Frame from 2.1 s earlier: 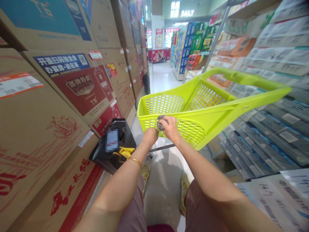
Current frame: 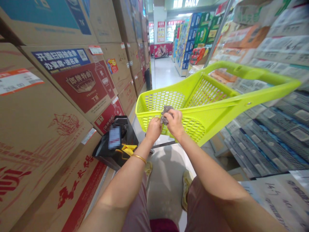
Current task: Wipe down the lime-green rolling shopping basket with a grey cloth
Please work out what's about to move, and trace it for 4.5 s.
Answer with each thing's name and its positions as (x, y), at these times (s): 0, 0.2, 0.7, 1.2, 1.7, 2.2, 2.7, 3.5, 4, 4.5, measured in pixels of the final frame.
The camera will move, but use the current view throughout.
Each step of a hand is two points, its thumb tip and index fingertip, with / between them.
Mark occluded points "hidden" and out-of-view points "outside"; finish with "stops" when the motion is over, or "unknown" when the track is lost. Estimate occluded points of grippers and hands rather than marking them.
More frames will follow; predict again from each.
grey cloth: (166, 115) (165, 121) (165, 124) (165, 121) (165, 124) (166, 119) (166, 124) (168, 125) (172, 115) (167, 128)
right hand: (167, 117)/(162, 114) (166, 123)/(160, 122) (166, 124)/(161, 122) (167, 122)/(162, 121) (167, 124)/(162, 123) (167, 122)/(162, 121) (169, 124)/(163, 122) (171, 127)/(165, 126) (173, 117)/(168, 115) (170, 131)/(165, 130)

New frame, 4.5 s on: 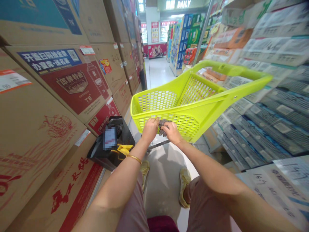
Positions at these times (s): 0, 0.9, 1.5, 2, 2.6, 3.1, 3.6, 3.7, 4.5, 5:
grey cloth: (162, 127) (162, 123) (163, 120) (162, 123) (162, 121) (161, 125) (161, 121) (162, 116) (161, 126) (161, 125)
left hand: (158, 122)/(159, 119) (155, 127)/(158, 128) stops
right hand: (165, 129)/(159, 129) (163, 126)/(158, 124) (164, 119)/(160, 116) (164, 125)/(158, 124) (164, 120)/(159, 117) (163, 126)/(158, 125) (163, 120)/(159, 118) (163, 115)/(160, 113) (162, 126)/(158, 124) (162, 124)/(158, 123)

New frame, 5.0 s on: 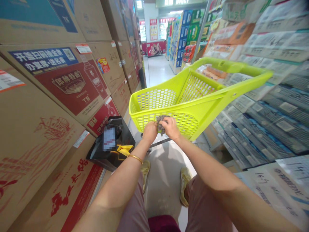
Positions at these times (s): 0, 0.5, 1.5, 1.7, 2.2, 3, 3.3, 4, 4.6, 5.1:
grey cloth: (161, 124) (162, 128) (162, 132) (161, 135) (162, 121) (162, 121) (161, 124) (160, 120) (165, 116) (169, 112)
left hand: (154, 126)/(156, 127) (156, 129)/(157, 129) (155, 131)/(157, 132) (155, 131)/(157, 131) (154, 131)/(156, 131) (153, 131)/(156, 131) (153, 131)/(156, 131) (156, 131)/(155, 132) (161, 120)/(163, 120) (165, 111)/(165, 108)
right hand: (162, 124)/(158, 123) (165, 128)/(158, 127) (162, 132)/(159, 131) (161, 135)/(158, 135) (163, 121)/(158, 119) (162, 121)/(158, 119) (163, 125)/(158, 124) (163, 119)/(156, 117) (169, 117)/(162, 112) (170, 116)/(166, 111)

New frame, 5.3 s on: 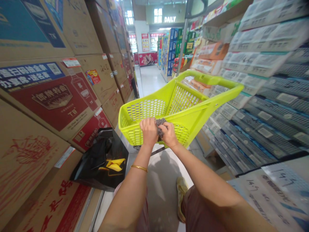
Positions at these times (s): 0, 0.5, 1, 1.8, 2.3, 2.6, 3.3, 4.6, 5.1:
grey cloth: (160, 128) (157, 132) (155, 130) (156, 124) (152, 136) (155, 126) (153, 136) (158, 130) (155, 130)
left hand: (155, 122)/(156, 120) (151, 120)/(152, 121) (148, 122)/(150, 122) (147, 120)/(150, 121) (146, 121)/(148, 122) (146, 121)/(148, 122) (147, 123)/(148, 121) (149, 136)/(150, 132) (150, 132)/(150, 134)
right hand: (161, 129)/(157, 127) (158, 131)/(154, 129) (156, 132)/(151, 131) (159, 124)/(153, 118) (154, 136)/(150, 134) (157, 125)/(152, 121) (154, 134)/(150, 132) (163, 132)/(159, 126) (156, 135)/(151, 128)

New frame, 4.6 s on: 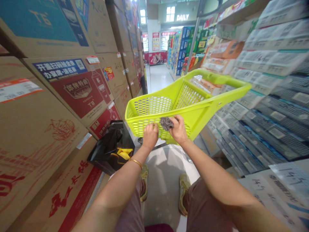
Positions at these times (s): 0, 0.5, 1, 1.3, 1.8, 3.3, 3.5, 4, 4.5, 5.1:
grey cloth: (166, 123) (163, 124) (159, 123) (157, 132) (162, 119) (160, 134) (160, 130) (160, 128) (160, 129) (160, 130)
left hand: (157, 129)/(158, 125) (158, 125)/(158, 127) (153, 123)/(155, 126) stops
right hand: (171, 126)/(167, 119) (164, 128)/(159, 121) (161, 123)/(157, 120) (158, 135)/(156, 133) (164, 119)/(159, 116) (160, 135)/(157, 135) (160, 130)/(156, 128) (160, 128)/(157, 126) (160, 129)/(156, 127) (159, 132)/(156, 130)

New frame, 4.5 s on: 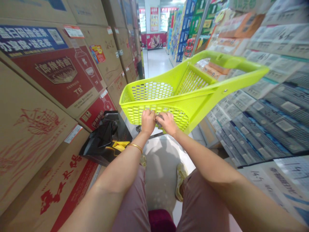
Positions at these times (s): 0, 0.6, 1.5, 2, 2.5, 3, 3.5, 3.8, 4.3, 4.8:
grey cloth: (158, 121) (158, 122) (166, 111) (163, 116) (161, 124) (166, 111) (162, 123) (161, 126) (163, 117) (162, 127)
right hand: (159, 121)/(154, 118) (158, 123)/(154, 122) (169, 111)/(163, 108) (164, 117)/(160, 114) (161, 126)/(158, 125) (167, 111)/(162, 108) (162, 125)/(158, 122) (161, 128)/(159, 127) (164, 117)/(160, 115) (162, 129)/(159, 128)

